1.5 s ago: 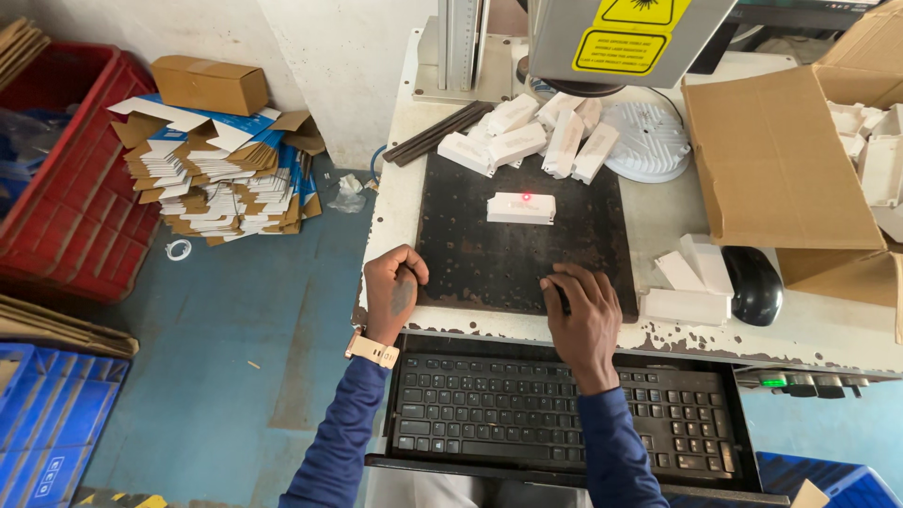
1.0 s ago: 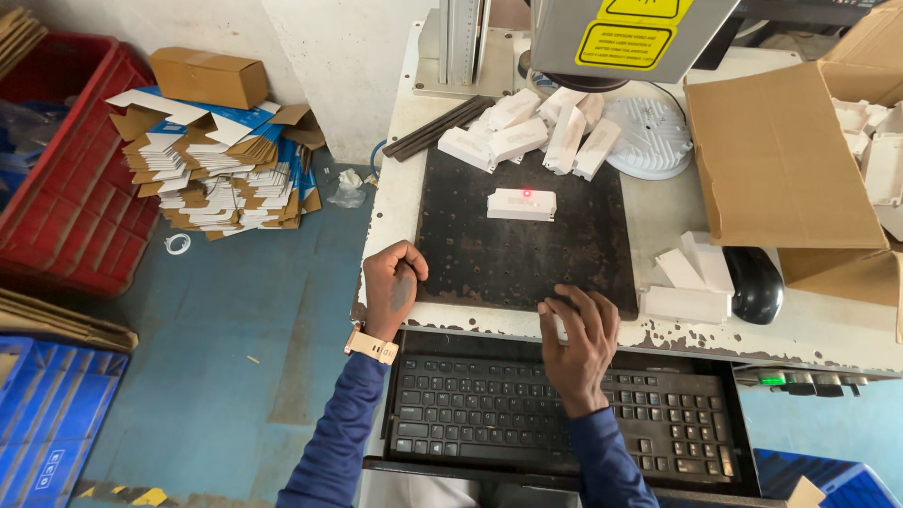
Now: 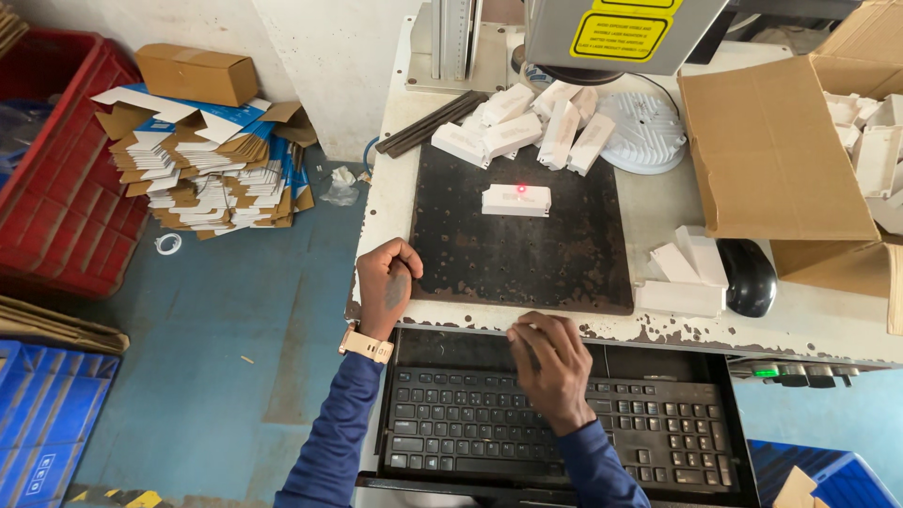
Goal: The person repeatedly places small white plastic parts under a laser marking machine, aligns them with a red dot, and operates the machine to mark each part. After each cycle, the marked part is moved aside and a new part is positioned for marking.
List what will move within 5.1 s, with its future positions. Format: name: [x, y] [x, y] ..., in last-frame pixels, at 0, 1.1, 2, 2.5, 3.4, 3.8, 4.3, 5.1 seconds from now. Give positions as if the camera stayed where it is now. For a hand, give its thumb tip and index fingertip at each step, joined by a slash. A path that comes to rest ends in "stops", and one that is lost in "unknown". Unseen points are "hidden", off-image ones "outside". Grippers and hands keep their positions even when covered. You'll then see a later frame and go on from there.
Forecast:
small white plastic housing: [679, 298] [679, 298] [679, 298] [679, 298] [679, 298] [672, 289] [664, 278] [630, 249]
left hand: [395, 264]/[415, 268] [396, 263]/[415, 266] [396, 264]/[416, 266] [395, 264]/[415, 266] [401, 261]/[418, 263] [400, 262]/[417, 266] [404, 259]/[420, 262] [457, 213]/[471, 215]
right hand: [511, 331]/[516, 327] [554, 225]/[567, 213] [557, 226]/[560, 221] [557, 227]/[560, 221] [537, 139]/[556, 120] [630, 258]/[652, 229] [655, 290]/[666, 265] [658, 250]/[663, 226]

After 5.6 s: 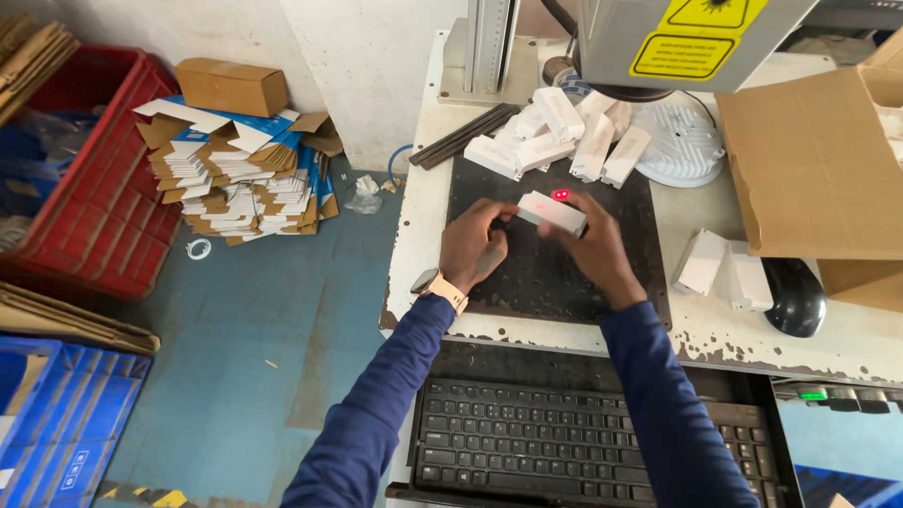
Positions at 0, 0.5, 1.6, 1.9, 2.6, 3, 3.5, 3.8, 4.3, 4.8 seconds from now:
left hand: [497, 231]/[512, 208] [517, 232]/[509, 205] stops
right hand: [546, 227]/[558, 197] [563, 231]/[589, 189] [571, 231]/[585, 195] [571, 232]/[584, 196] [571, 232]/[587, 195] [621, 363]/[625, 347] [626, 475]/[633, 469] [625, 477]/[631, 472] [618, 474]/[629, 475] [617, 473]/[629, 469]

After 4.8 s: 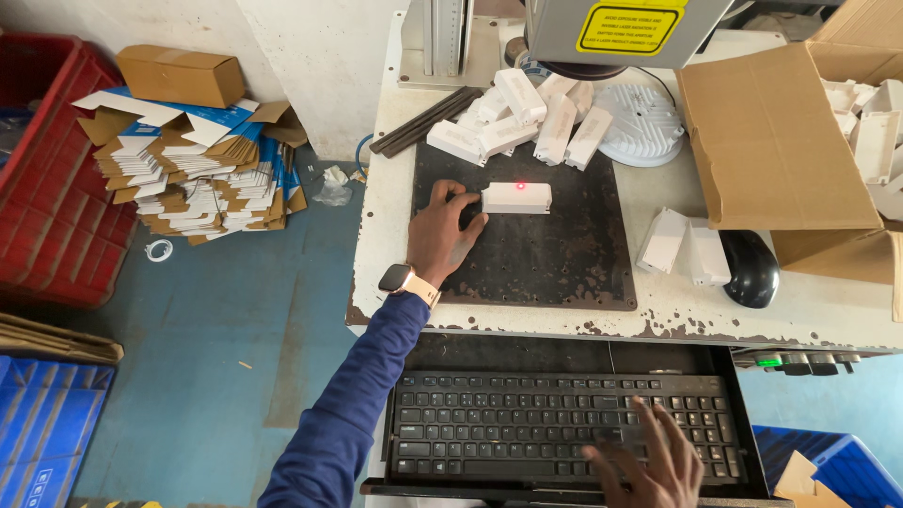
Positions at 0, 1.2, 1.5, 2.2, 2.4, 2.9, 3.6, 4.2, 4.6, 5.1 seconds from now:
left hand: [486, 218]/[474, 200] [462, 211]/[475, 197] stops
right hand: [592, 448]/[604, 443] [567, 252]/[583, 271] stops

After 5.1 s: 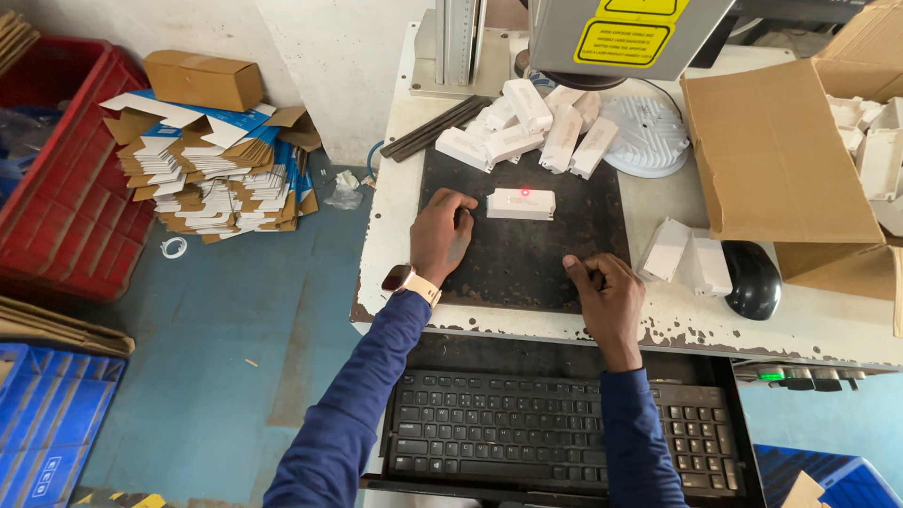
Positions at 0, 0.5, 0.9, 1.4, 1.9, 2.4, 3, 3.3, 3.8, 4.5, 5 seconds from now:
small white plastic housing: [521, 205] [521, 205] [521, 205] [521, 205] [521, 205] [521, 205] [521, 205] [521, 205] [521, 205] [578, 210] [610, 181]
left hand: [464, 213]/[470, 206] [466, 213]/[471, 207] [465, 212]/[472, 207] [465, 213]/[472, 207] [465, 211]/[472, 207] [464, 211]/[472, 207] [464, 210]/[472, 207] [465, 212]/[474, 208] [466, 211]/[472, 207] [483, 230]/[504, 216] [480, 219]/[490, 216]
right hand: [568, 260]/[582, 280] [567, 259]/[583, 278] [568, 259]/[583, 278] [568, 258]/[584, 277] [568, 257]/[583, 276] [568, 257]/[582, 275] [568, 258]/[582, 275] [568, 258]/[582, 276] [568, 258]/[582, 276] [563, 248]/[579, 259] [575, 200]/[595, 211]

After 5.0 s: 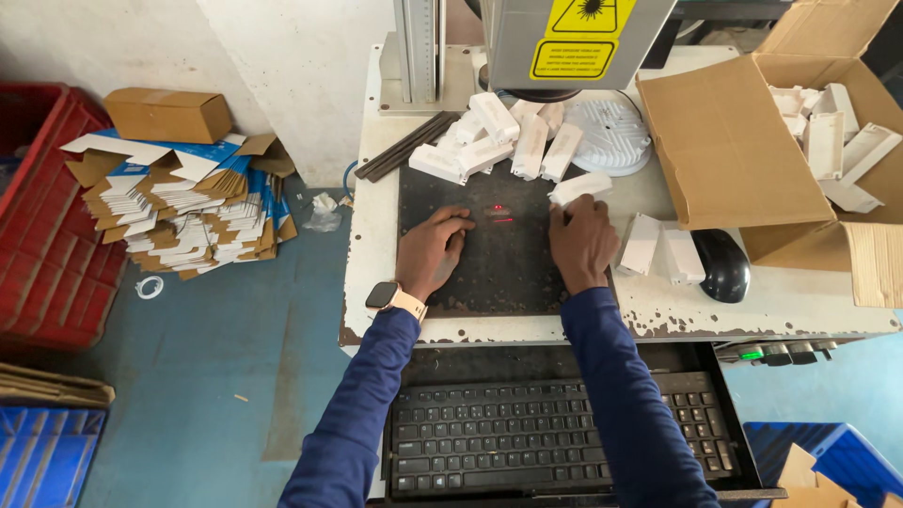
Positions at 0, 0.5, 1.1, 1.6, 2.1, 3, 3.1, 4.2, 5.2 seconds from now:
small white plastic housing: [639, 244] [611, 226] [576, 204] [497, 211] [492, 220] [495, 215] stops
left hand: [460, 233]/[469, 229] [458, 233]/[468, 230] [457, 232]/[467, 221] [467, 236]/[463, 208] stops
right hand: [550, 208]/[569, 216] [591, 219]/[610, 213] [574, 229]/[590, 197] [512, 228]/[528, 198] [528, 234]/[514, 204] [517, 230]/[526, 201] stops

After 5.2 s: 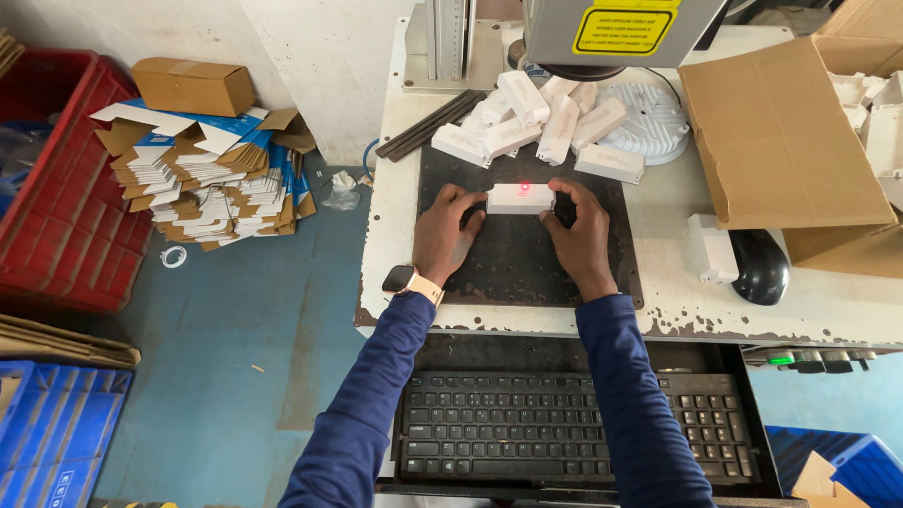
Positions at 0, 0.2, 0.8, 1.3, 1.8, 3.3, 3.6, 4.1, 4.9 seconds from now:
left hand: [483, 216]/[483, 197] [482, 215]/[483, 196] [482, 215]/[483, 197] [467, 207]/[470, 198] [453, 205]/[458, 201] stops
right hand: [544, 213]/[553, 185] [544, 214]/[553, 186] [543, 213]/[555, 183] [602, 449]/[612, 426] [612, 391]/[624, 399] [592, 260]/[602, 260] stops

